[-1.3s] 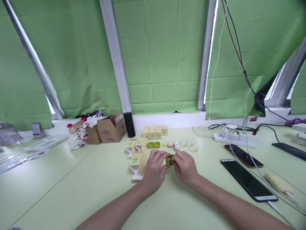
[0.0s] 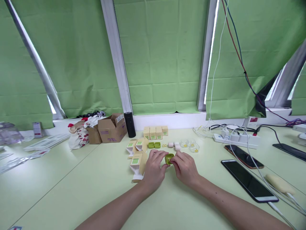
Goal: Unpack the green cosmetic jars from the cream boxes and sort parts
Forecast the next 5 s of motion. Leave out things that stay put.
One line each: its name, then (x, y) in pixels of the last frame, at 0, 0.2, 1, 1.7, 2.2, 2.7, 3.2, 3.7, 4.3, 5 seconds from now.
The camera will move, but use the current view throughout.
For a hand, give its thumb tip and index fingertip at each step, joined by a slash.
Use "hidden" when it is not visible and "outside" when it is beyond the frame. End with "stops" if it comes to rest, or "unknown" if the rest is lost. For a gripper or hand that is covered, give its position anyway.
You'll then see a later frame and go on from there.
green plastic jar lid: (169, 159) (169, 159) (168, 158) (157, 147) (156, 147) (158, 147) (158, 146) (158, 149) stops
small yellow ring: hidden hidden hidden (170, 154) (164, 147) (166, 148) stops
left hand: (166, 163)/(170, 154) (167, 163)/(169, 154) (166, 162)/(168, 153) (157, 152)/(154, 143) (156, 150)/(154, 147) (156, 148)/(157, 152) (159, 146)/(158, 151) (155, 151)/(155, 155) (155, 153)/(155, 155) (153, 151)/(156, 152)
right hand: (175, 159)/(172, 163) (175, 159)/(172, 163) (174, 159)/(172, 163) (174, 153)/(172, 155) (168, 147)/(166, 149) (166, 159)/(166, 161) (165, 165)/(164, 167) stops

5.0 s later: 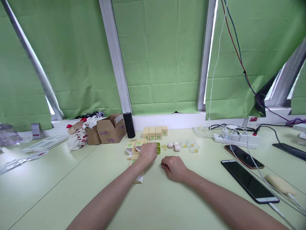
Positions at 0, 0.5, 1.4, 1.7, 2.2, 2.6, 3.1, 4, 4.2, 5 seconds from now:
cream box with green label: (164, 131) (164, 131) (165, 133) (166, 132) (168, 160) stops
left hand: (153, 152)/(155, 152) (158, 164)/(158, 168) (159, 165)/(160, 169) (160, 166)/(161, 169) (161, 164)/(163, 167) (157, 160)/(160, 152) (162, 163)/(164, 154) (160, 163)/(161, 154) (160, 163)/(161, 155) (166, 167)/(162, 155)
right hand: (165, 166)/(164, 168) (169, 144)/(166, 144) (166, 135)/(165, 129) (167, 132)/(168, 127) (172, 162)/(169, 149) (174, 174)/(172, 156) (174, 170)/(171, 159) (178, 163)/(175, 155) stops

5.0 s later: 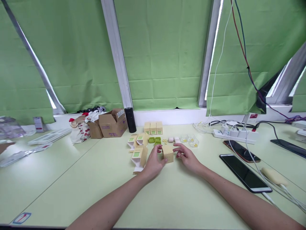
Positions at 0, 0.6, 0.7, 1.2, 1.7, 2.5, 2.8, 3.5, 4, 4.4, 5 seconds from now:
left hand: (166, 159)/(163, 148) (168, 158)/(164, 148) (168, 157)/(164, 147) (162, 153)/(166, 149) (164, 156)/(168, 152) (168, 162)/(168, 151) (167, 160)/(167, 151) (167, 160)/(168, 145) stops
right hand: (178, 154)/(174, 147) (175, 149)/(173, 147) (175, 148)/(173, 147) (176, 152)/(177, 144) (173, 157)/(174, 149) (175, 153)/(174, 149) (178, 146)/(178, 144) (185, 149)/(174, 145) (180, 152)/(173, 151) (178, 155)/(177, 156) (175, 157)/(172, 151)

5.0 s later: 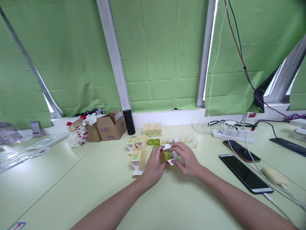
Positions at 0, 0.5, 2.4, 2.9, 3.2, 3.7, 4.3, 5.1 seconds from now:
cream box with green label: (166, 155) (166, 157) hidden (161, 147) (164, 149) (170, 145) (169, 147) (169, 148)
clear cosmetic jar with green lid: (168, 155) (170, 156) (177, 155) stops
right hand: (174, 159)/(171, 154) (173, 156)/(170, 157) (176, 149)/(178, 152) (176, 150)/(176, 147) (171, 155)/(173, 151) (175, 148)/(180, 145) (174, 149)/(179, 144) (172, 152)/(176, 141)

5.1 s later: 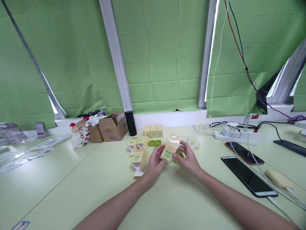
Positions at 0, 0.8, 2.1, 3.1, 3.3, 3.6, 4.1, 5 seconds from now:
cream box with green label: (170, 149) (172, 147) (170, 148) (168, 149) (168, 148) (168, 148) (168, 151) (174, 158)
left hand: (169, 158)/(166, 147) (168, 160)/(166, 147) (170, 160)/(166, 149) (165, 153)/(162, 150) (165, 154)/(163, 149) (165, 154)/(165, 148) (165, 152)/(165, 148) (163, 160)/(167, 158)
right hand: (173, 153)/(177, 143) (176, 149)/(179, 143) (175, 150)/(178, 143) (173, 154)/(173, 156) (173, 153)/(176, 159) (174, 152)/(176, 158) (173, 153)/(177, 160) (175, 157)/(176, 145)

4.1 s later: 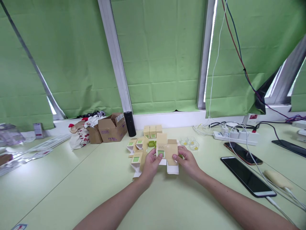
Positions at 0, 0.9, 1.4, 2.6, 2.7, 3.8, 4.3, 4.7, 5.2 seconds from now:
cream box with green label: (167, 152) (173, 159) (175, 161) (135, 140) (127, 143) (126, 165) stops
left hand: (165, 153)/(165, 149) (162, 161)/(167, 159) (161, 160)/(168, 162) (133, 140)/(130, 143) (125, 144)/(121, 147) (125, 163)/(120, 168) (125, 161)/(122, 166) (130, 154)/(129, 149) (166, 153)/(168, 148)
right hand: (172, 154)/(176, 161) (175, 158)/(175, 146) (177, 155)/(175, 146) (178, 149)/(176, 150) (178, 149)/(176, 150) (177, 150)/(175, 152) (179, 149)/(177, 149) (179, 152)/(179, 149) (177, 158)/(176, 151)

